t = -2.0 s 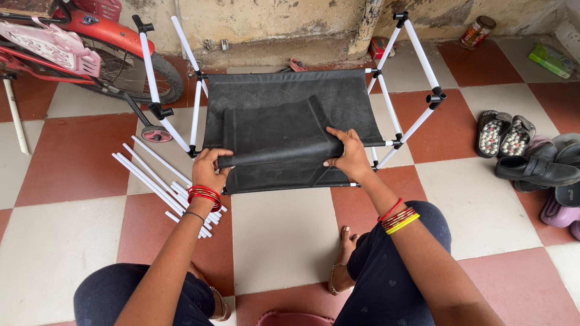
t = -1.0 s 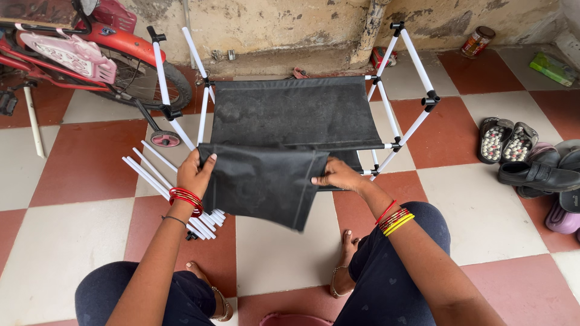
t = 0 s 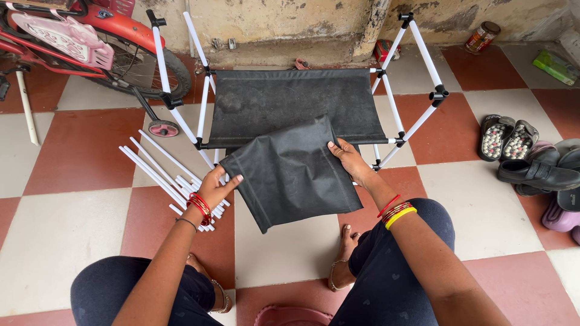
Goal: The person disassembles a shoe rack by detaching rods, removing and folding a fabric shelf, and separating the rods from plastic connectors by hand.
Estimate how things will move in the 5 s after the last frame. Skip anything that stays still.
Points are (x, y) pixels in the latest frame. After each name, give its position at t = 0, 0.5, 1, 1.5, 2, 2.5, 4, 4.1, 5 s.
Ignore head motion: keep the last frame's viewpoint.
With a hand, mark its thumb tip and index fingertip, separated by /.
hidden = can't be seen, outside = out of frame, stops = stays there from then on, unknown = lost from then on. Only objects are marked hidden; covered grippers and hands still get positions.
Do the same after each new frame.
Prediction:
black fabric shelf panel: (292, 174) (276, 181) (281, 178) (279, 171) (284, 183) (291, 183) (212, 203) (193, 206) (147, 210)
left hand: (241, 177)/(239, 170) (217, 158)/(224, 165) (242, 188)/(230, 164) (235, 187)/(231, 159) (222, 183)/(227, 176) (241, 185)/(244, 182) (180, 213)/(174, 207) (166, 221)/(157, 217) (159, 231)/(149, 238)
right hand: (330, 144)/(322, 146) (319, 157)/(319, 151) (324, 153)/(319, 148) (325, 156)/(321, 140) (332, 158)/(334, 157) (333, 157)/(333, 158) (267, 180)/(269, 186) (258, 182)/(260, 189) (198, 207)/(198, 211)

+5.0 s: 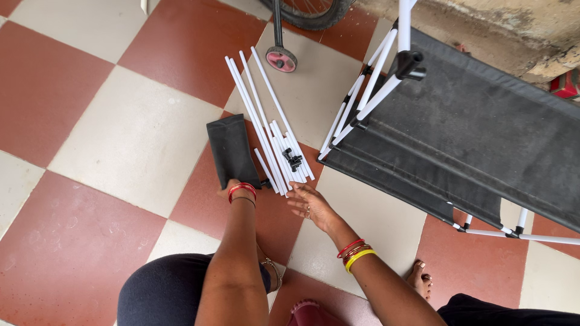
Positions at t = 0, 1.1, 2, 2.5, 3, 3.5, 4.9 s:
black fabric shelf panel: (232, 152) (229, 146) (257, 197) stops
white plastic rod: (420, 20) (420, 20) (420, 20) (420, 20) (434, 65) (365, 76) (325, 110)
black plastic connector: outside outside outside outside outside hidden (245, 78)
black multi-socket corner connector: (432, 103) (432, 103) (432, 103) (432, 103) (432, 103) (435, 147) hidden
left hand: (235, 178)/(222, 179) (259, 173)/(245, 171) (344, 133)/(346, 107) (350, 135)/(352, 104) (378, 130)/(428, 89) (383, 128)/(394, 113) (235, 66)/(245, 59)
right hand: (296, 185)/(290, 185) (294, 179)/(287, 175) (367, 120)/(387, 107) (365, 133)/(364, 120) (390, 161)/(389, 150) (392, 166)/(390, 157) (371, 122)/(377, 127)

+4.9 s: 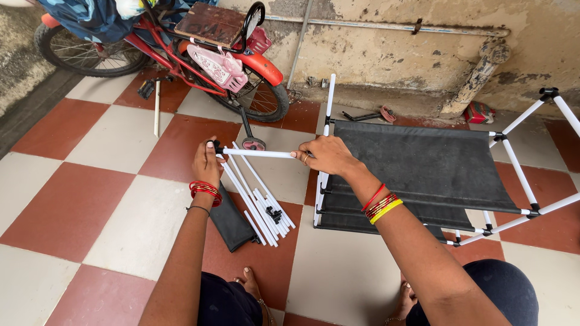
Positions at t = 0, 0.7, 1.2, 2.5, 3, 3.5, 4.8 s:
black plastic connector: (217, 149) (214, 162) (219, 146) (216, 155) (214, 149) (213, 157) (215, 140)
left hand: (208, 142)/(216, 138) (212, 146)/(215, 162) (212, 147)/(221, 157) (211, 140)/(218, 145) (207, 141)/(223, 146) (207, 139)/(216, 162) (219, 139)/(225, 148)

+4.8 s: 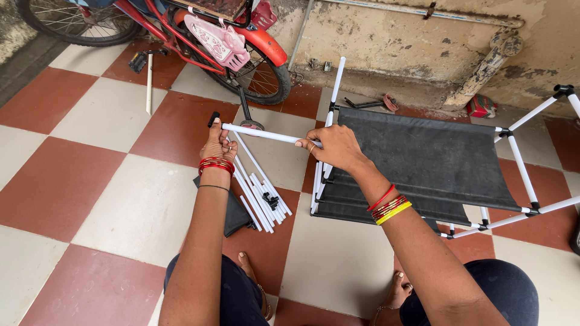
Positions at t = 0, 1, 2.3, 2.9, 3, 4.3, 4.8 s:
white plastic rod: (265, 134) (270, 118) stops
black plastic connector: (214, 120) (243, 137) (277, 193) (271, 199) (270, 201) hidden hidden
left hand: (217, 118)/(222, 128) (245, 142)/(251, 144) (272, 212)/(273, 210) (275, 225)/(276, 220) (274, 223)/(275, 217) (277, 191)/(278, 189) (277, 163)/(277, 157)
right hand: (298, 145)/(309, 146) (291, 150)/(290, 142) (283, 195)/(282, 193) (275, 202)/(274, 200) (275, 203)/(274, 201) (277, 178)/(274, 171) (299, 166)/(293, 154)

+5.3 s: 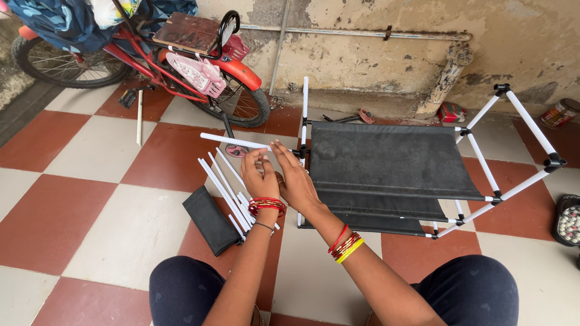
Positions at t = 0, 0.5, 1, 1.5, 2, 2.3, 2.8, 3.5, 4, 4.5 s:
white plastic rod: (243, 143) (246, 145) (270, 123) (322, 117) (357, 137) (362, 149) (363, 164) (353, 164) (354, 159) (357, 160)
black multi-socket corner connector: (304, 144) (304, 144) (306, 149) (309, 154) (309, 158) (307, 154) (302, 149) (293, 149) (291, 148) (296, 151)
left hand: (264, 160)/(265, 151) (257, 156)/(256, 138) (293, 138)/(281, 132) (311, 150)/(307, 132) (309, 145)/(317, 140) (305, 147)/(313, 148) (307, 134)/(307, 146) (300, 135)/(300, 146) (295, 134)/(296, 142) (298, 135)/(298, 146)
right hand: (279, 175)/(273, 143) (285, 177)/(275, 146) (312, 169)/(301, 151) (343, 162)/(335, 143) (339, 156)/(335, 135) (335, 156)/(332, 147) (335, 163)/(331, 156) (319, 153)/(326, 172) (324, 158)/(322, 155) (324, 155)/(325, 162)

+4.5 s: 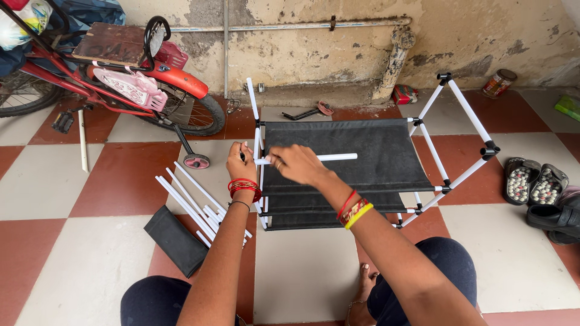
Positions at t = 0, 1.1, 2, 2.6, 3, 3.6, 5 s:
white plastic rod: (306, 158) (305, 157) (313, 144) (300, 138) (249, 132) (196, 162) (191, 202)
left hand: (245, 141)/(247, 152) (245, 142)/(248, 152) (246, 142)/(249, 153) (256, 176)/(249, 165) (232, 193)/(234, 184) (225, 205)/(226, 201) (230, 245)/(232, 244)
right hand: (272, 159)/(275, 165) (270, 164)/(271, 158) (285, 162)/(283, 157) (279, 161)/(273, 162) (242, 179)/(231, 175) (217, 203)/(206, 196) (243, 247)/(228, 237)

